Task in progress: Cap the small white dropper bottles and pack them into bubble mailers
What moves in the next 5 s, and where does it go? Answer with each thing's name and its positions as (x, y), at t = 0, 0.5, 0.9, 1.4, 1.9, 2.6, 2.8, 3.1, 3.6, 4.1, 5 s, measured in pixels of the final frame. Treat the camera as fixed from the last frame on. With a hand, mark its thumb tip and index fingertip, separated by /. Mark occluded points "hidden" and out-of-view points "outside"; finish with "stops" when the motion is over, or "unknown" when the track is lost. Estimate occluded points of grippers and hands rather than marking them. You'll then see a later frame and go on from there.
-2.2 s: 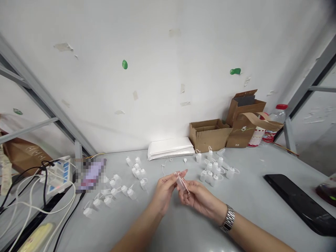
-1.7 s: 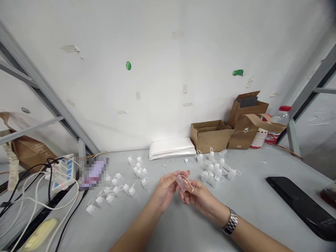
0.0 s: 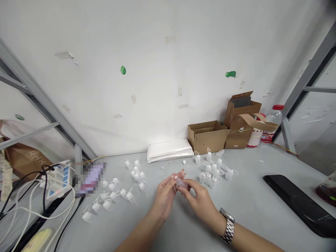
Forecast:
white nozzle cap: hidden hidden hidden hidden (170, 187) (170, 187) (170, 187) (170, 187) (170, 187) (170, 187) (172, 179)
thin plastic tip-cover tether: hidden hidden hidden (175, 192) (185, 173) (187, 176) (187, 175) (187, 174) (187, 173) (187, 173) (184, 175)
left hand: (176, 176)/(181, 175) (177, 176)/(183, 176) (176, 176)/(184, 182) (174, 173)/(179, 169) (171, 173)/(172, 170) (175, 177)/(174, 174) (176, 178)/(173, 174) (176, 178)/(173, 175) (177, 177)/(173, 176) (172, 172)/(178, 170) (171, 177)/(172, 177)
right hand: (180, 187)/(178, 185) (181, 190)/(177, 183) (180, 183)/(181, 197) (181, 183)/(178, 195) (181, 182)/(177, 189) (180, 183)/(177, 186) (182, 183)/(177, 187) (182, 183)/(177, 188) (182, 181)/(176, 188) (182, 183)/(175, 191) (181, 180)/(178, 182)

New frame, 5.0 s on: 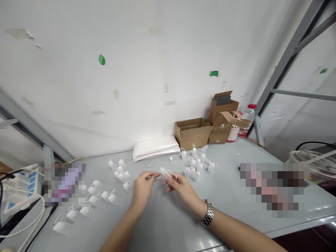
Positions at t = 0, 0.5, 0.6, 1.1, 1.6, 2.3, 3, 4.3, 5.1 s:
small translucent dropper bottle: (166, 174) (166, 182) (168, 182) (166, 177) (166, 181) stops
thin plastic tip-cover tether: (169, 171) (174, 176) (175, 177) hidden hidden hidden hidden hidden hidden
left hand: (157, 174)/(158, 174) (156, 170)/(157, 170) (157, 170)/(158, 171) (157, 171)/(159, 170) (162, 173)/(162, 167) (158, 171)/(160, 168) (158, 171)/(160, 169) (162, 173)/(166, 170) (162, 174)/(165, 168)
right hand: (166, 176)/(163, 178) (165, 182)/(163, 186) (168, 182)/(166, 187) (168, 184)/(164, 186) (170, 187)/(168, 193) (167, 175)/(163, 189) (166, 177)/(164, 185) (166, 186)/(164, 182) (168, 185)/(164, 182)

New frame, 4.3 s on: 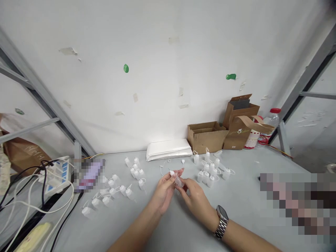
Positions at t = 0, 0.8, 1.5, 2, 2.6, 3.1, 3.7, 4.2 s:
small translucent dropper bottle: (178, 181) (178, 181) (176, 182) (178, 181) (185, 171) (185, 170) (177, 179) (179, 178)
white nozzle cap: (172, 174) (172, 174) (170, 177) (174, 176) (183, 163) (181, 162) (171, 174) (173, 174)
thin plastic tip-cover tether: hidden hidden hidden hidden (175, 174) (176, 170) (165, 169) (167, 171)
left hand: (176, 174)/(180, 171) (176, 175)/(179, 170) (176, 177)/(179, 171) (173, 174)/(179, 166) (167, 168)/(177, 165) (168, 169)/(174, 168) (163, 167)/(162, 167) (166, 167)/(169, 168)
right hand: (179, 187)/(177, 184) (181, 186)/(177, 183) (182, 188)/(176, 185) (181, 186)/(178, 181) (184, 178)/(181, 176) (187, 177)/(184, 166) (182, 185)/(177, 179) (183, 184)/(179, 180)

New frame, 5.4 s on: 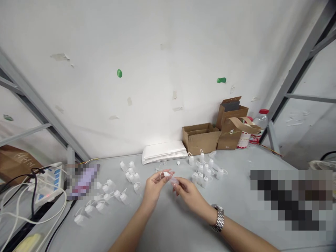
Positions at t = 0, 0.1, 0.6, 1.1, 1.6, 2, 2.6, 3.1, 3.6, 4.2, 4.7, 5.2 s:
small translucent dropper bottle: (172, 179) (167, 175) (182, 170) stops
small translucent dropper bottle: (212, 154) (212, 154) (212, 154) (212, 152) (213, 150) (171, 182) (172, 175) (169, 180) stops
white nozzle cap: (166, 174) (161, 170) (182, 167) stops
thin plastic tip-cover tether: (161, 174) (156, 171) (170, 166) (181, 162) hidden hidden hidden hidden (174, 172) (167, 171) (161, 170) hidden
thin plastic tip-cover tether: (157, 171) (157, 171) (157, 171) (157, 171) (157, 171) (157, 173) (158, 175) (159, 171) (169, 174) hidden hidden (164, 168)
left hand: (169, 176)/(169, 169) (164, 170)/(164, 166) (185, 170)/(184, 163) (167, 160)/(167, 158) (159, 174)/(154, 175) (154, 171)/(158, 170) (162, 173)/(164, 169) (163, 173)/(168, 173) (165, 174)/(172, 175) stops
right hand: (172, 184)/(168, 182) (180, 190)/(172, 180) (231, 161)/(223, 154) (218, 156)/(211, 155) (211, 152)/(209, 145) (169, 183)/(169, 179) (175, 178)/(176, 177) (172, 180)/(173, 183) (174, 179)/(171, 188) (169, 184)/(169, 190) (169, 182)/(169, 185) (170, 181)/(168, 186)

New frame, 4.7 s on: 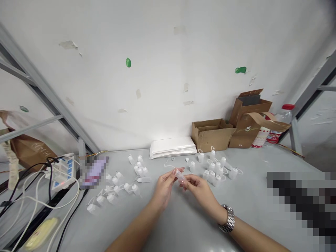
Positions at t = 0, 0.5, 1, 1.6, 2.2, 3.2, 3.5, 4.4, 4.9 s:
white nozzle cap: (187, 160) (187, 160) (187, 160) (187, 160) (187, 160) (187, 160) (184, 161) (172, 164) (176, 170)
thin plastic tip-cover tether: hidden (174, 164) (175, 164) (174, 163) (174, 164) (174, 162) (174, 163) (183, 161) (178, 163)
left hand: (176, 171)/(182, 171) (177, 171)/(183, 171) (178, 171)/(183, 172) (178, 171)/(181, 169) (177, 171)/(181, 167) (173, 163)/(179, 162) (188, 171)/(191, 162) (172, 165)/(172, 160) (176, 170)/(176, 169)
right hand: (180, 179)/(179, 182) (182, 178)/(179, 183) (184, 179)/(179, 188) (181, 179)/(180, 188) (183, 179)/(182, 189) (187, 175)/(183, 181) (189, 178)/(182, 182) (184, 180)/(187, 178) (180, 184)/(185, 182)

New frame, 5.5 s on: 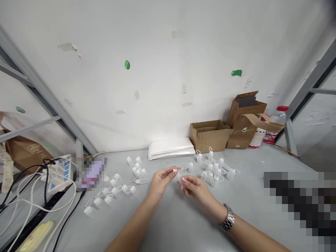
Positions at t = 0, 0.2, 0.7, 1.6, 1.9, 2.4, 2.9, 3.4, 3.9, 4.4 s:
small translucent dropper bottle: (179, 178) (179, 180) (179, 179) (181, 174) (184, 171) (188, 170) (182, 177) stops
white nozzle cap: (175, 171) (173, 171) (174, 172) (177, 169) (179, 169) (182, 165) (175, 173) (175, 172) (176, 173) (175, 175)
thin plastic tip-cover tether: (176, 169) (175, 171) (175, 177) (173, 165) (174, 164) (176, 163) (168, 169) (169, 170) stops
left hand: (176, 172)/(177, 169) (175, 172)/(176, 170) (174, 171)/(174, 169) (179, 176)/(180, 173) (178, 175)/(179, 177) (172, 168)/(174, 167) (165, 164)/(166, 159) (169, 166)/(173, 162) (169, 166)/(172, 163) (171, 170)/(173, 166)
right hand: (181, 179)/(181, 187) (182, 177)/(177, 185) (179, 181)/(179, 181) (186, 173)/(182, 183) (190, 171)/(189, 181) (191, 172)/(189, 174) (185, 181)/(183, 181) stops

